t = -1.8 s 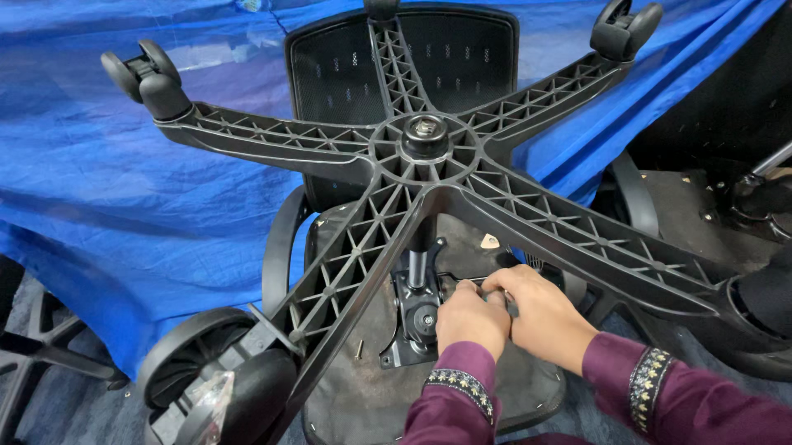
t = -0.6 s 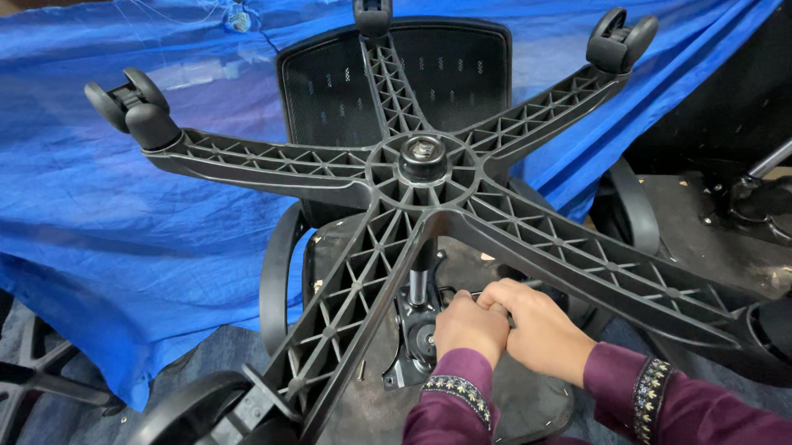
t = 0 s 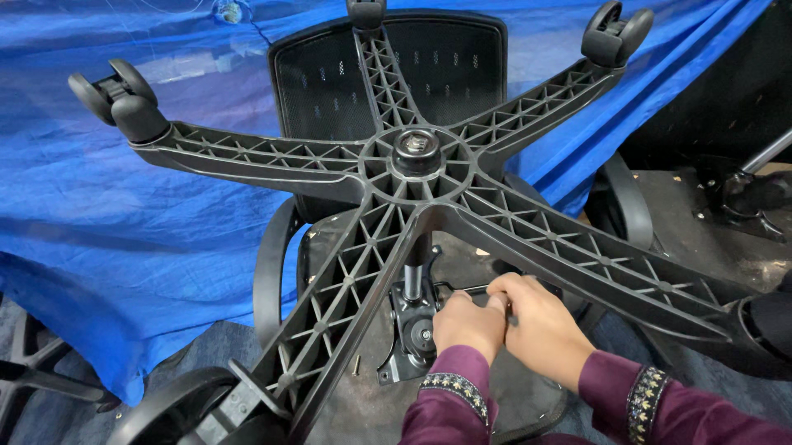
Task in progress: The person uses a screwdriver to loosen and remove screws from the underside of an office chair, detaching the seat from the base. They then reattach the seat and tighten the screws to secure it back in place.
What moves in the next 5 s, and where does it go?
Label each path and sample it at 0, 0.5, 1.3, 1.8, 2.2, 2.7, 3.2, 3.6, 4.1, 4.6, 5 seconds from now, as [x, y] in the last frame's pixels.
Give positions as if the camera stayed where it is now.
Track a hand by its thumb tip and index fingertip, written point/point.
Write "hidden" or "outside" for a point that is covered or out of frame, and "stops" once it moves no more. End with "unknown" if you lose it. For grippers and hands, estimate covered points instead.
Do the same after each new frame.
right hand: [499, 316]/[491, 292] [510, 321]/[489, 293] [506, 318]/[484, 291] [500, 318]/[485, 292] [509, 326]/[487, 295] [503, 332]/[479, 312] [502, 327]/[484, 293] [503, 320]/[493, 291] [509, 321]/[497, 291] [504, 324]/[482, 288] [504, 325]/[484, 295]

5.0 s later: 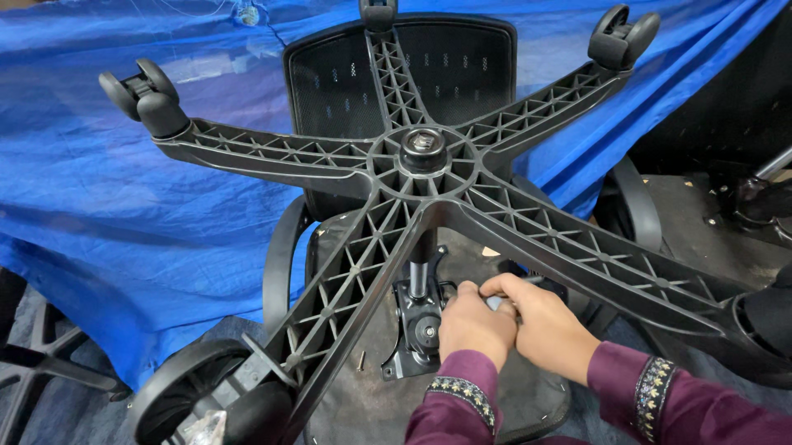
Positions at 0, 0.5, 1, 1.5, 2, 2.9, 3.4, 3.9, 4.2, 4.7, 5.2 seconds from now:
right hand: [505, 324]/[486, 294] [495, 327]/[482, 301] [500, 324]/[487, 297] [500, 329]/[481, 306] [506, 323]/[495, 295] [505, 315]/[493, 283] [506, 313]/[498, 286] [513, 311]/[503, 284] [504, 315]/[496, 293] [505, 325]/[489, 304] [507, 317]/[491, 286]

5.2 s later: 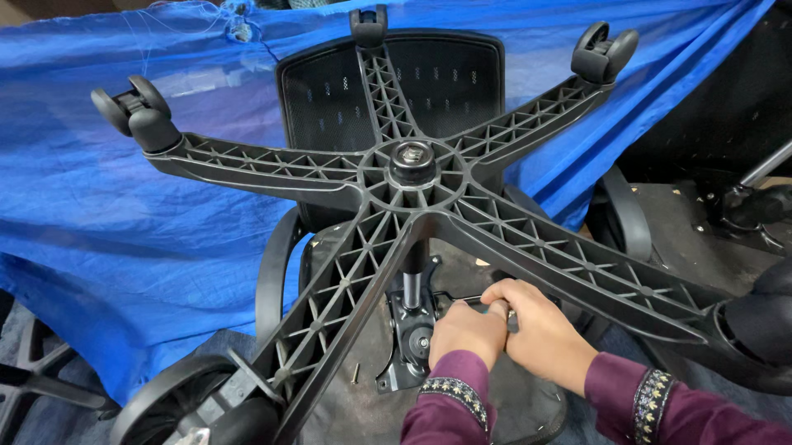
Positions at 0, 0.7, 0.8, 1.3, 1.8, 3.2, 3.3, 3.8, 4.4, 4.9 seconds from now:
right hand: [501, 326]/[485, 296] [496, 316]/[497, 291] [497, 312]/[500, 297] [505, 331]/[484, 295] [500, 326]/[488, 297] [495, 323]/[484, 294] [496, 325]/[485, 294] [496, 321]/[482, 296] [501, 322]/[488, 296] [501, 321]/[490, 295]

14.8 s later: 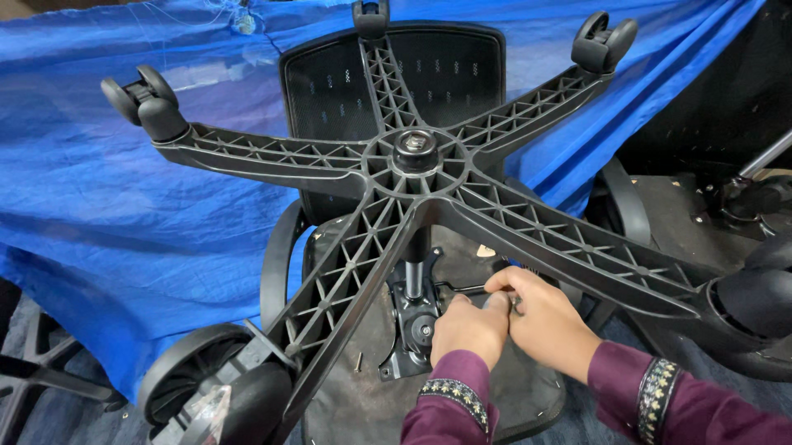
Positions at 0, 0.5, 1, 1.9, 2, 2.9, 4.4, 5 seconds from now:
teal and gray screwdriver: [486, 302] [488, 300] [484, 302] hidden hidden hidden [492, 313] [496, 327]
left hand: [500, 296]/[468, 305] [499, 295]/[465, 301] [502, 295]/[470, 306] [496, 288]/[467, 308] [498, 289]/[467, 308] [497, 299]/[503, 314] [489, 329]/[474, 304] [495, 340]/[494, 313]
right hand: [504, 308]/[493, 290] [500, 314]/[488, 288] [495, 318]/[483, 299] [497, 315]/[480, 287] [504, 308]/[485, 284] [504, 321]/[501, 305] [493, 313]/[485, 297] [509, 339]/[485, 315]

